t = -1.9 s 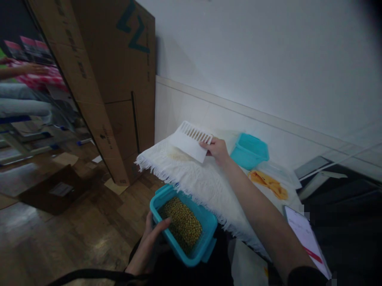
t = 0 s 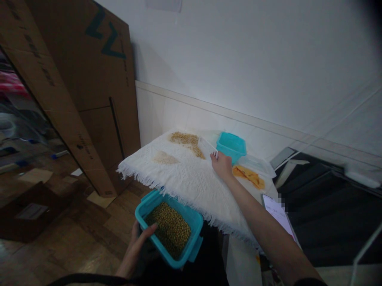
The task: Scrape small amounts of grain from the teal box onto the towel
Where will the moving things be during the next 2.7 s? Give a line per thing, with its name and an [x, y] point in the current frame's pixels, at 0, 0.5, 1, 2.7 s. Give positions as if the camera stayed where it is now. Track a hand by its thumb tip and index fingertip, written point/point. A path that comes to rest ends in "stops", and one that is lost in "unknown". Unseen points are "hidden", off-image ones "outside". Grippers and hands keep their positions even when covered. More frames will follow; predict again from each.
white slotted plastic scraper: [209, 149] [205, 146] [192, 137] [197, 151]
right hand: [212, 155]/[213, 157] [211, 149]/[212, 151] [199, 138]/[202, 137] [209, 153]/[203, 154]

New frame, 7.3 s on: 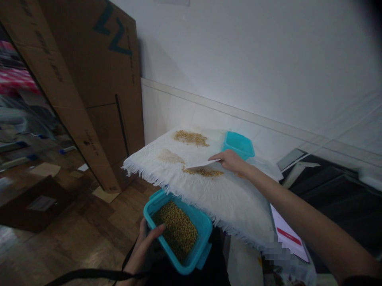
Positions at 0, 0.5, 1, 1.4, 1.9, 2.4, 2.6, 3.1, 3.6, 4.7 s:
teal plastic box of grain: hidden hidden [177, 230] [174, 227] [168, 222] [168, 222] stops
white slotted plastic scraper: [202, 164] [199, 162] [199, 165] [200, 167] [207, 171] [203, 173] [194, 174] [202, 169] [198, 167] [203, 180]
right hand: [222, 161]/[207, 161] [212, 156]/[201, 157] [217, 161]/[204, 162] [222, 165]/[208, 165] [216, 170]/[217, 166] [210, 173]/[214, 168] [201, 171]/[206, 167] [211, 170]/[213, 165] [206, 172]/[205, 166] [214, 184]/[210, 178]

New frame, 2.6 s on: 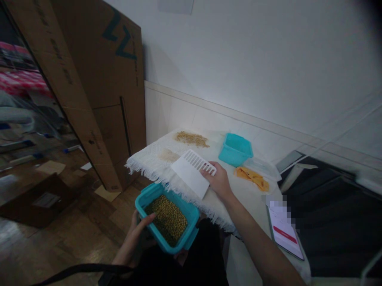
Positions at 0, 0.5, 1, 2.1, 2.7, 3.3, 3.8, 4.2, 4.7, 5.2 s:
teal plastic box of grain: [168, 218] [167, 217] [167, 218] [165, 216] [163, 213] [162, 213] [165, 215] [167, 217] stops
white slotted plastic scraper: [193, 172] [202, 168] [198, 166] [202, 178] [188, 194] [187, 178] [208, 178] [199, 172] [199, 173] [196, 175]
right hand: [200, 169]/[205, 166] [210, 168]/[212, 164] [205, 170]/[205, 165] [212, 182]/[208, 176] [206, 204]/[197, 199] [201, 184]/[195, 179] [218, 185]/[214, 180] [210, 181]/[205, 176] stops

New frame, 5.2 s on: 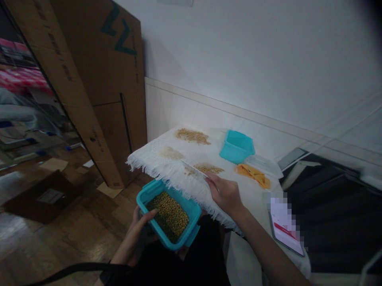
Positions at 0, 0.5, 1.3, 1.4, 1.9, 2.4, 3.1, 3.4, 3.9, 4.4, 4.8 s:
white slotted plastic scraper: [196, 172] [197, 174] [200, 176] [200, 176] [201, 180] [211, 185] [211, 188] [211, 187] [210, 188] [204, 194] [201, 181]
right hand: [209, 180]/[204, 175] [208, 181]/[203, 176] [211, 182]/[207, 177] [211, 183]/[207, 178] [213, 186]/[208, 182] [223, 191]/[220, 187] [224, 194]/[220, 189] [223, 193]/[219, 189] [223, 193]/[219, 189] [219, 203]/[213, 200] [212, 186]/[208, 181]

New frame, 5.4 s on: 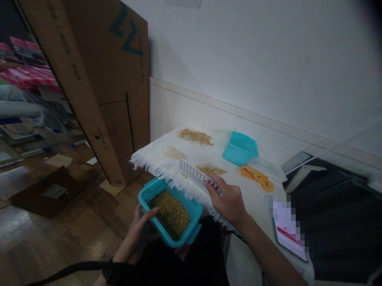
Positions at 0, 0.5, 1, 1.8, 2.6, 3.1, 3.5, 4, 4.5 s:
white slotted plastic scraper: [199, 178] [200, 180] [201, 182] [187, 191] [204, 165] [215, 154] [230, 171] [245, 178] [237, 181]
left hand: [159, 205]/[154, 198] [160, 206]/[154, 197] [159, 206]/[153, 198] [157, 203]/[151, 194] [158, 204]/[151, 197] [159, 206]/[149, 198] [164, 207]/[154, 200] [165, 208]/[155, 200] [166, 209]/[157, 200]
right hand: [208, 183]/[204, 177] [211, 183]/[207, 177] [212, 186]/[208, 181] [202, 200]/[195, 195] [213, 164]/[216, 159] [223, 154]/[226, 151] [238, 175]/[241, 173] [255, 187]/[256, 184] [246, 190]/[246, 187]

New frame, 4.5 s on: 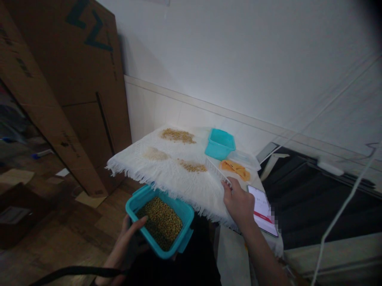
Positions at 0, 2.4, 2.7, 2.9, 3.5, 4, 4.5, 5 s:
white slotted plastic scraper: [217, 176] [201, 182] [196, 181] [206, 183] [204, 191] [195, 195] [202, 182] [199, 184]
right hand: [225, 183]/[226, 180] [207, 190]/[207, 187] [202, 191]/[202, 188] [212, 189]/[213, 188] [210, 201]/[210, 197] [202, 203]/[200, 201] [209, 189]/[208, 187] [205, 192]/[205, 188]

